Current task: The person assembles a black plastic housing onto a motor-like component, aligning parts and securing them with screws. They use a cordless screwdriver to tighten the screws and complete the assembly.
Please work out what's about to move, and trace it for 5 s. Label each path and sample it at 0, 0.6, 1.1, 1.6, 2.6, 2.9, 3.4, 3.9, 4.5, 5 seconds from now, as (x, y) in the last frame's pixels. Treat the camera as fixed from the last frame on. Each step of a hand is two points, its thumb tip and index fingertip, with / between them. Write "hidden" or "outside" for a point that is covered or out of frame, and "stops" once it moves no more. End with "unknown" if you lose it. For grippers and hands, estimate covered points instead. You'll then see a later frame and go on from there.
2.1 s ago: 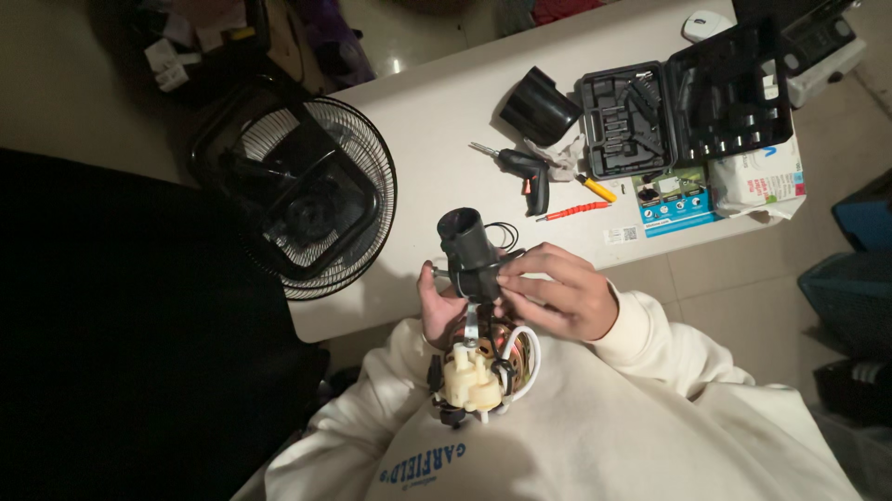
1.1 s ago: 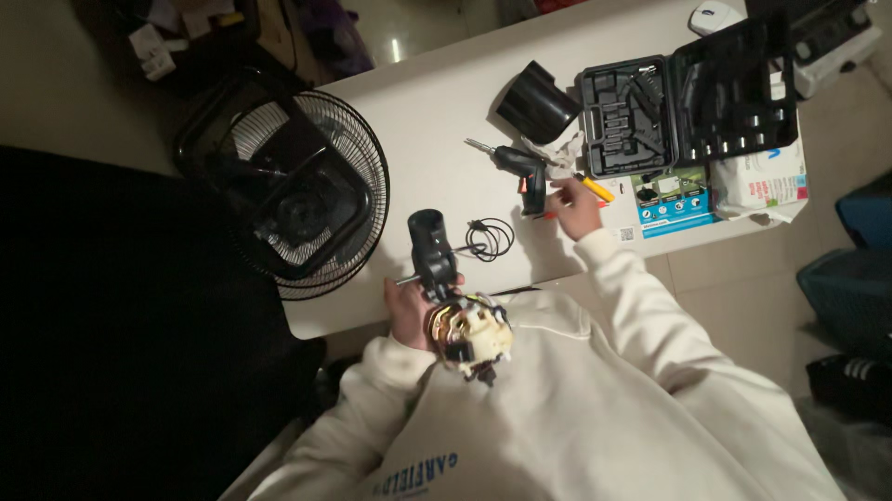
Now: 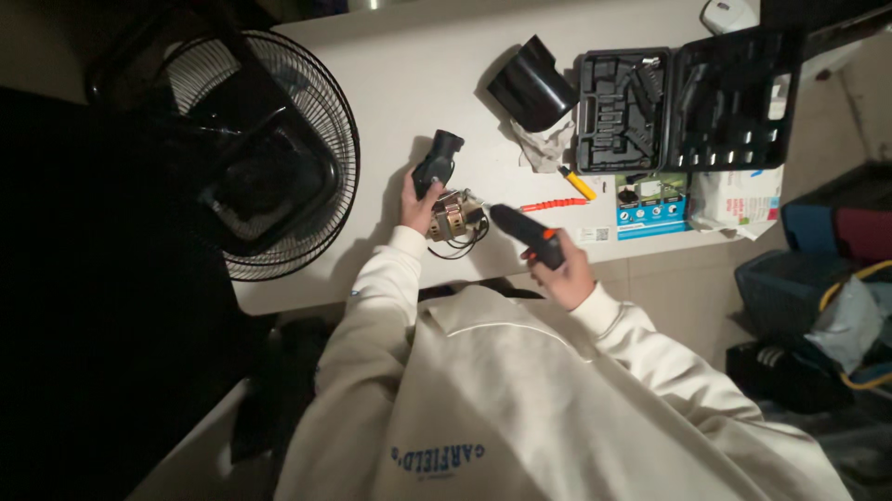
fan motor with black plastic neck housing: (446, 193) (475, 198) stops
black cordless screwdriver: (530, 234) (495, 242) (504, 254) (493, 250) (489, 238) (489, 237) (489, 236) (490, 237) (488, 248) (484, 248)
left hand: (441, 183)/(426, 165) (468, 191)/(457, 172) (474, 187)/(464, 171) (474, 189)/(463, 173) (455, 181)/(462, 169) (459, 180)/(464, 169) (458, 181)/(463, 169) stops
right hand: (535, 262)/(536, 241) (525, 284)/(525, 233) (528, 292)/(531, 242) (517, 290)/(524, 243) (520, 284)/(528, 245) (520, 284)/(525, 246) (519, 287)/(526, 246) (521, 283)/(526, 245) (503, 280)/(526, 262) (505, 279)/(531, 233)

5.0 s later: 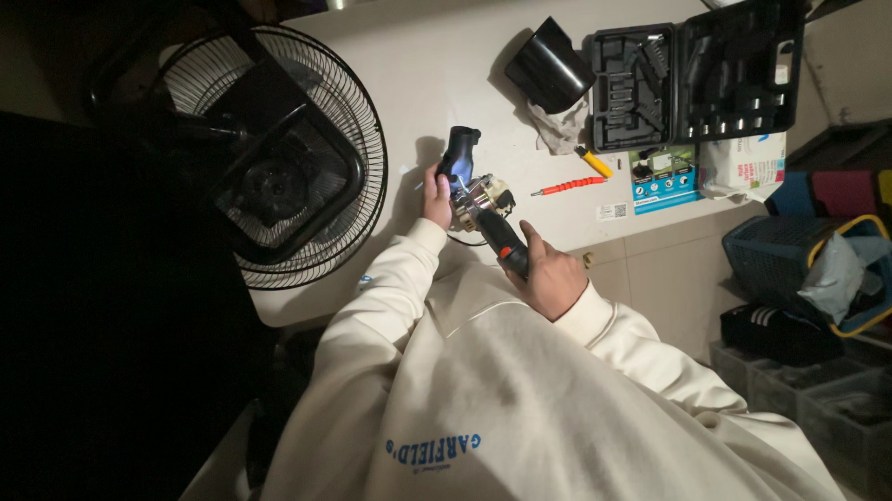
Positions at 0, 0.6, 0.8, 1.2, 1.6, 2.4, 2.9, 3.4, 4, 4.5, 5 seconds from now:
right hand: (505, 267)/(528, 219) (514, 268)/(522, 218) (527, 272)/(520, 217) (527, 271)/(522, 220) (526, 266)/(524, 221) (536, 262)/(524, 226) (543, 260)/(522, 224) (537, 258)/(523, 222) (535, 258)/(523, 220) (534, 249)/(522, 215) (530, 250)/(517, 215)

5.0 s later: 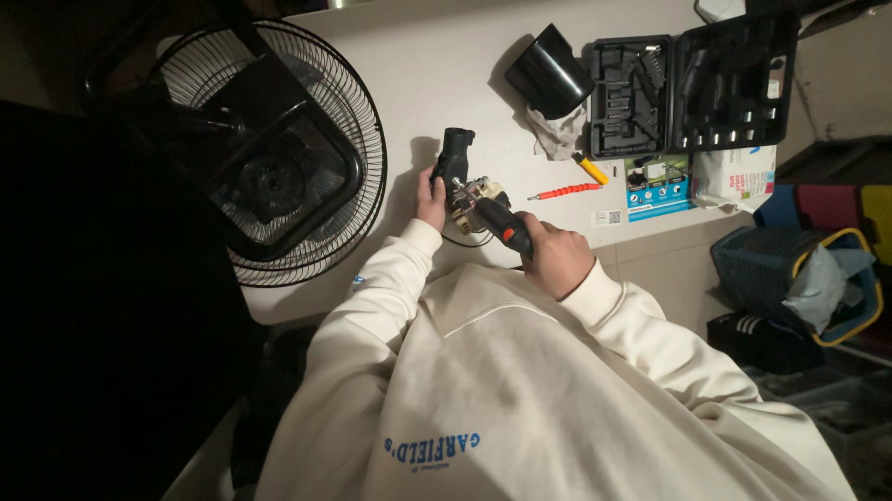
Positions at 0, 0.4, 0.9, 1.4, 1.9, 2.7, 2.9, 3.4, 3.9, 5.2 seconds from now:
fan motor with black plastic neck housing: (463, 182) (462, 183) (463, 184) (470, 189) (472, 191) (472, 195) (472, 198) (472, 199) (474, 198) (476, 193)
black cordless screwdriver: (503, 225) (507, 226) (528, 245) (545, 237) (544, 239) stops
left hand: (442, 174)/(440, 161) (441, 178)/(439, 165) (448, 191)/(439, 175) (466, 206)/(452, 187) (464, 205)/(452, 181) (446, 186)/(449, 179) (450, 191)/(454, 182) (452, 191)/(456, 186) (453, 189)/(457, 185) (466, 203)/(457, 185)
right hand: (530, 252)/(518, 218) (529, 252)/(520, 219) (529, 266)/(540, 240) (539, 261)/(547, 258) (538, 261)/(546, 252) (533, 269)/(543, 264) stops

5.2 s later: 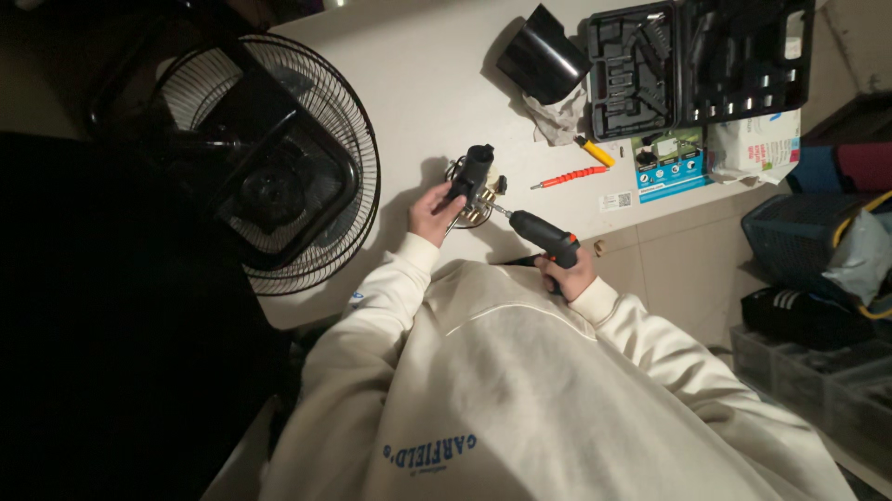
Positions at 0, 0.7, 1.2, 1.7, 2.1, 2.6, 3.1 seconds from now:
fan motor with black plastic neck housing: (472, 189) (469, 184) (467, 179) (458, 159) (458, 156) (456, 158) (434, 171)
black cordless screwdriver: (545, 237) (537, 233) (537, 229) (533, 209) (533, 205) (576, 187) (521, 150)
left hand: (462, 200)/(454, 183) (458, 198)/(450, 181) (465, 201)/(450, 176) (460, 181)/(443, 158) (459, 179)/(441, 155) (464, 182)/(436, 145) (435, 174)/(421, 167)
right hand: (539, 264)/(543, 261) (532, 257)/(535, 260) (529, 253)/(538, 248) (526, 232)/(533, 230) (530, 233)/(529, 221) (562, 212)/(568, 211) (514, 168)/(521, 155)

